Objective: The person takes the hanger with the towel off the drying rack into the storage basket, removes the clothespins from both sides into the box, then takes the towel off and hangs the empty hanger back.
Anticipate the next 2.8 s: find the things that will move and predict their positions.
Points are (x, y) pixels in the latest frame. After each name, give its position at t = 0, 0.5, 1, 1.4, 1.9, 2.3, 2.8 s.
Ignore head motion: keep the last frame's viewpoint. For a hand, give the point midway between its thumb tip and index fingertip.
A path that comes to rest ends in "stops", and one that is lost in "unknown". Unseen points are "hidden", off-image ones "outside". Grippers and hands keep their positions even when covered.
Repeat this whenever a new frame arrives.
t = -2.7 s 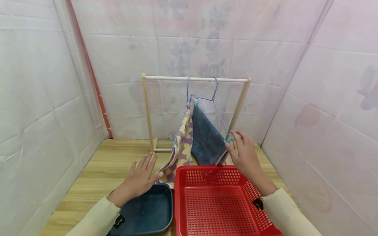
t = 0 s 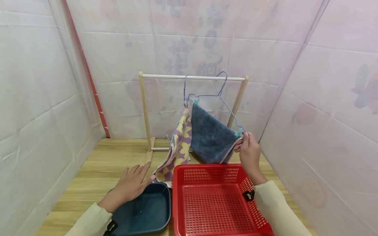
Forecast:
blue wire hanger: (219, 102) (220, 99) (228, 94) (237, 90) (246, 88) (251, 87) (252, 92)
blue towel: (211, 137) (214, 137) (220, 134) (226, 133) (233, 133) (236, 134) (240, 139)
teal clothespin: (196, 101) (195, 101) (200, 96) (205, 92) (211, 89) (213, 87) (214, 94)
teal clothespin: (238, 134) (244, 132) (255, 128) (268, 126) (281, 128) (289, 128) (293, 136)
right hand: (250, 134) (257, 132) (269, 129) (283, 127) (298, 127) (307, 127) (312, 135)

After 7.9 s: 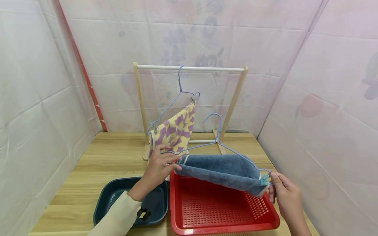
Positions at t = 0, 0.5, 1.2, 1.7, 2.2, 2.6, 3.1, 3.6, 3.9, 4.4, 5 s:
blue wire hanger: (218, 147) (218, 147) (216, 151) (216, 152) (215, 153) (214, 154) (214, 157) stops
teal clothespin: (179, 162) (177, 160) (174, 160) (157, 166) (142, 191) (138, 194) (142, 198) (151, 201) stops
teal clothespin: (264, 180) (265, 180) (261, 184) (261, 184) (261, 185) (261, 187) (261, 189) stops
left hand: (186, 166) (183, 162) (179, 159) (160, 167) (149, 192) (146, 198) (143, 201) (150, 195) (157, 188) (190, 183) (235, 190)
right hand: (277, 177) (278, 178) (274, 180) (273, 180) (274, 181) (273, 182) (273, 184) (274, 185) stops

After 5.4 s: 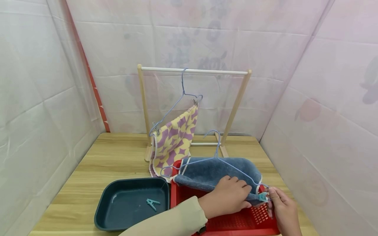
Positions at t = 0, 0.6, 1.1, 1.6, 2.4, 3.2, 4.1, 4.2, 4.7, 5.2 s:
blue towel: (221, 173) (219, 174) (219, 174) (218, 174) (218, 174) (229, 179) (221, 178) stops
teal clothespin: (263, 197) (264, 198) (266, 200) (266, 201) (264, 200) (226, 184) (174, 172) (169, 174) (142, 178) (136, 185)
left hand: (259, 202) (272, 206) (275, 205) (274, 204) (271, 203) (238, 184) (182, 175) (178, 176) (152, 181) (144, 188)

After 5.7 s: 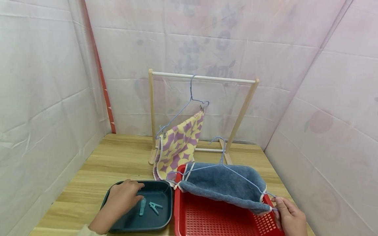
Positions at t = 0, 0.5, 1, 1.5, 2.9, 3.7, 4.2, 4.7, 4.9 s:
blue wire hanger: (221, 168) (222, 169) (221, 169) (221, 168) (221, 170) (231, 167) (235, 161) (242, 157) (242, 156)
blue towel: (224, 184) (224, 185) (224, 184) (224, 184) (226, 186) (226, 186) (224, 190) stops
left hand: (147, 196) (158, 193) (176, 189) (189, 187) (223, 199) (217, 203) (214, 225) outside outside
right hand: (283, 203) (282, 203) (283, 203) (282, 202) (283, 203) (292, 201) (296, 199) (300, 198) (300, 197)

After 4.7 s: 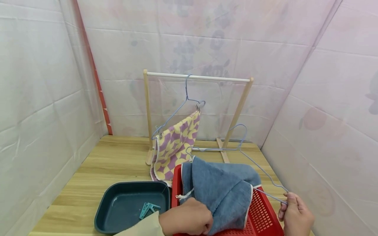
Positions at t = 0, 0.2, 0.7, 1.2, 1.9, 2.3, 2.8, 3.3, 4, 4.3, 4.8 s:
blue wire hanger: (238, 155) (239, 155) (238, 156) (238, 156) (236, 157) (236, 156) (241, 149) (241, 150) (241, 146) (240, 142) (240, 142)
left hand: outside (212, 235) (224, 178) (230, 178) (229, 183) (225, 195) (219, 226) (220, 222) (220, 220) (215, 200) (205, 154)
right hand: (296, 195) (295, 194) (293, 195) (294, 197) (294, 195) (293, 194) (296, 194) (296, 194) (297, 186) (297, 181) (296, 181)

